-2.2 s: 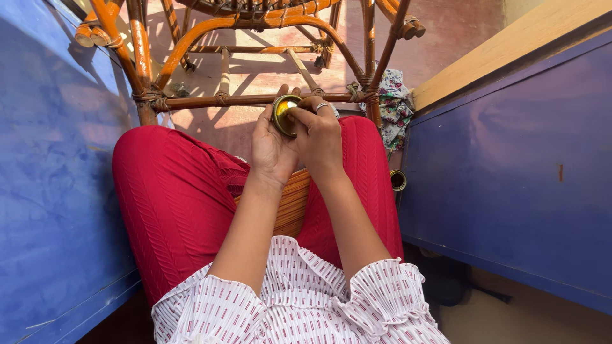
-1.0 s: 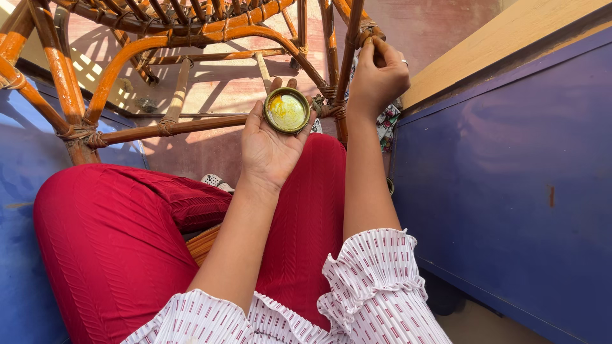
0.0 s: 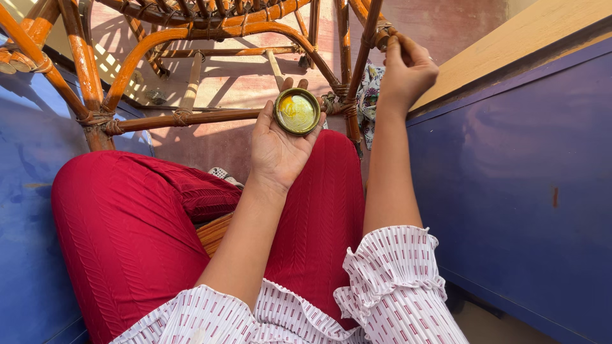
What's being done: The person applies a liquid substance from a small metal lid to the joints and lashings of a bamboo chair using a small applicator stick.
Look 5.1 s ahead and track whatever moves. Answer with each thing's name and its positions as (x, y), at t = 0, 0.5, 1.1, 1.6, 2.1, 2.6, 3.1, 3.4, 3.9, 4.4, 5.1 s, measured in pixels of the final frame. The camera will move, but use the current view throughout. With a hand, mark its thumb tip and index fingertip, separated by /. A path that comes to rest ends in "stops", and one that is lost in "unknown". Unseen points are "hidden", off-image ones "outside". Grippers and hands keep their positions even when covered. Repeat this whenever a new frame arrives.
small round gold metal lid: (296, 112) (291, 110) (296, 117) (283, 114) (284, 113) (290, 114) (290, 117) (297, 118) (302, 115) (287, 113) (181, 31)
small brown applicator stick: (393, 33) (394, 37) (378, 48) (378, 39) (370, 53) (376, 50) (389, 50) (389, 46) (389, 50) (384, 80) (364, 49)
left hand: (270, 102)/(289, 81) (264, 102)/(283, 83) (269, 107)/(289, 85) (254, 103)/(274, 81) (256, 104)/(276, 82) (261, 104)/(281, 83) (263, 108)/(282, 87) (272, 105)/(292, 85) (274, 105)/(295, 84) (260, 106)/(280, 83) (139, 19)/outside
right hand: (393, 41)/(396, 36) (386, 50)/(389, 43) (374, 60)/(380, 49) (374, 55)/(376, 40) (373, 56)/(374, 51) (371, 56)/(372, 51) (386, 56)/(388, 46) (388, 57)/(387, 49) (384, 55)/(384, 52) (380, 82)/(385, 72) (362, 52)/(364, 47)

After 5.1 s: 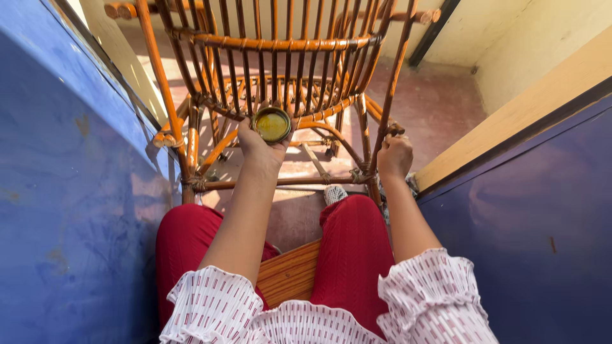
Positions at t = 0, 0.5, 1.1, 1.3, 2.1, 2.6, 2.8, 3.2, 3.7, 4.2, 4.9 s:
small round gold metal lid: (272, 125) (274, 110) (286, 113) (286, 125) (268, 167) (269, 209) (272, 218) (274, 221) (266, 190) (283, 187) (279, 178)
small brown applicator stick: (388, 137) (319, 96) (305, 98) (310, 107) (268, 161) (269, 202) (268, 212) (268, 216) (330, 174) (320, 175) (318, 165)
left hand: (248, 119)/(266, 103) (253, 95)/(277, 92) (268, 96)/(303, 95) (269, 107)/(302, 105) (242, 150)/(280, 147) (245, 193)/(283, 190) (251, 200)/(285, 200) (255, 206)/(285, 203) (253, 175)/(276, 174) (270, 170)/(293, 170) (265, 161)/(289, 161)
right hand: (387, 139)/(389, 135) (321, 107)/(324, 94) (311, 108)/(310, 96) (310, 113)/(309, 103) (273, 168)/(271, 158) (275, 210)/(269, 199) (274, 219)/(266, 208) (274, 223)/(269, 212) (339, 177)/(330, 173) (333, 173)/(320, 174) (326, 167)/(316, 165)

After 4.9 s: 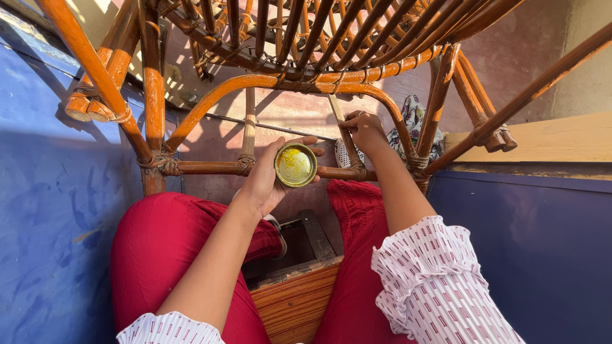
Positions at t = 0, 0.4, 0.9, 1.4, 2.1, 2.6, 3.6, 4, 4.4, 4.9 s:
small round gold metal lid: (295, 165) (292, 164) (290, 164) (290, 163) (290, 165) (290, 161) (301, 196) (298, 195) stops
small brown applicator stick: (342, 125) (346, 140) (338, 122) (343, 142) (342, 137) (341, 134) (308, 190) (319, 194) (308, 197) (303, 191)
left hand: (280, 137)/(314, 141) (278, 138)/(311, 139) (273, 137)/(309, 139) (273, 138)/(305, 140) (271, 143)/(303, 143) (269, 140)/(306, 144) (281, 179)/(314, 166) (273, 182)/(307, 165) (275, 190)/(307, 169) (278, 192)/(309, 170)
right hand: (353, 130)/(340, 125) (359, 143)/(345, 137) (350, 122)/(337, 120) (358, 145)/(343, 140) (343, 104)/(337, 100) (349, 134)/(341, 133) (318, 200)/(312, 188) (322, 207)/(325, 192) (311, 203)/(313, 194) (303, 196)/(305, 187)

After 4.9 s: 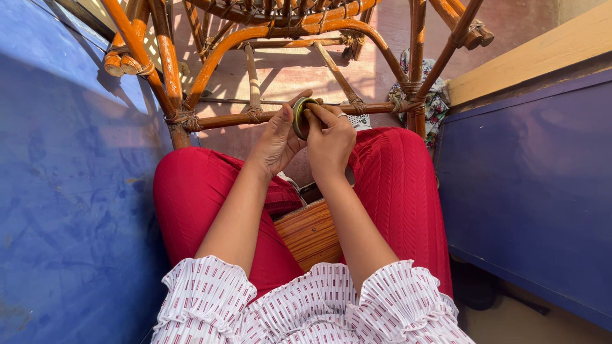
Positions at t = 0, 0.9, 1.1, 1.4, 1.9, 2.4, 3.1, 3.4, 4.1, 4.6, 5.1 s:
small round gold metal lid: (305, 118) (236, 116) (215, 104) (213, 92) (209, 89) (214, 99) (219, 97) (217, 94) (213, 97) stops
small brown applicator stick: (307, 108) (282, 88) (263, 93) (259, 85) (254, 81) (258, 104) (265, 79) (261, 92) (248, 92) (254, 98) (257, 101)
left hand: (285, 106)/(310, 93) (206, 107)/(230, 92) (183, 95)/(209, 81) (181, 84)/(208, 72) (176, 84)/(199, 66) (185, 93)/(206, 79) (194, 94)/(208, 79) (191, 92)/(205, 75) (187, 91)/(200, 75) stops
right hand: (308, 112)/(309, 104) (286, 91)/(284, 85) (269, 99)/(263, 92) (264, 86)/(258, 82) (258, 80)/(251, 79) (269, 103)/(257, 100) (262, 76)/(261, 69) (265, 93)/(263, 91) (252, 97)/(252, 97) (265, 97)/(253, 97) (268, 103)/(254, 101)

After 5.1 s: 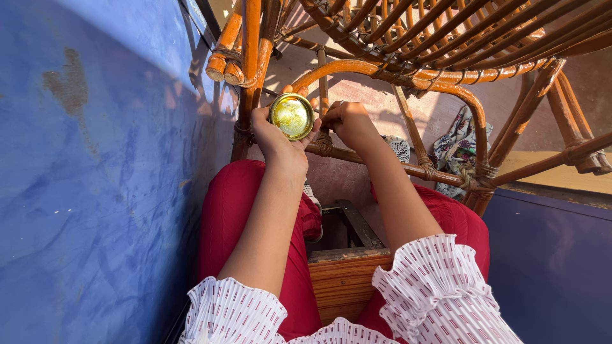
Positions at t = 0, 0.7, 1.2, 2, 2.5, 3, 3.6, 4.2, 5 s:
small round gold metal lid: (292, 117) (306, 107) (290, 113) (293, 117) (303, 112) (290, 111) (294, 109) (296, 109) (288, 111)
small brown applicator stick: (325, 120) (325, 123) (326, 125) (326, 121) (332, 97) (337, 105) (323, 84) (327, 98) (312, 104)
left hand: (267, 105)/(289, 85) (279, 94)/(302, 81) (268, 101)/(291, 89) (270, 105)/(292, 93) (274, 95)/(302, 86) (264, 101)/(289, 87) (267, 99)/(288, 88) (269, 96)/(294, 84) (264, 100)/(290, 90)
right hand: (335, 126)/(321, 120) (331, 71)/(332, 67) (332, 128)/(330, 122) (331, 125)/(329, 118) (327, 90)/(321, 88) (346, 95)/(340, 95) (334, 83)/(322, 84) (338, 99)/(323, 94) (320, 113)/(316, 112)

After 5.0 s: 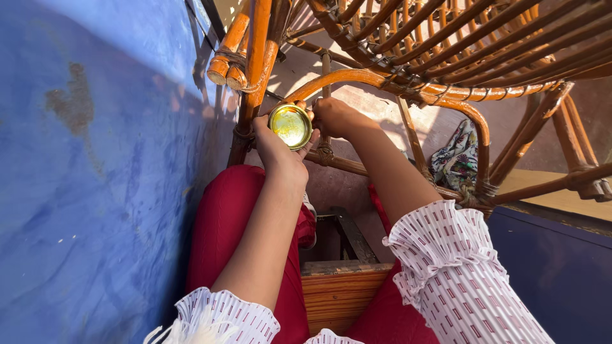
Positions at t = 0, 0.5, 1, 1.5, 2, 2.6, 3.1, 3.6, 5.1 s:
small round gold metal lid: (290, 126) (303, 141) (359, 187) (358, 190) (321, 157) (320, 123) (307, 118) stops
small brown applicator stick: (314, 117) (375, 152) (369, 186) (368, 181) (366, 150) (327, 80) (322, 88) (323, 112) hidden
left hand: (266, 114)/(293, 105) (283, 126)/(311, 113) (350, 170)/(372, 158) (352, 171)/(370, 161) (308, 137)/(333, 132) (295, 112)/(315, 104) (281, 108)/(303, 98) (284, 93)/(307, 85) (283, 105)/(300, 93)
right hand: (321, 126)/(316, 124) (379, 153)/(375, 148) (370, 193)/(377, 183) (371, 188)/(373, 178) (366, 157)/(366, 148) (333, 81)/(328, 76) (333, 96)/(321, 81) (325, 118)/(319, 112) (324, 73)/(328, 63)

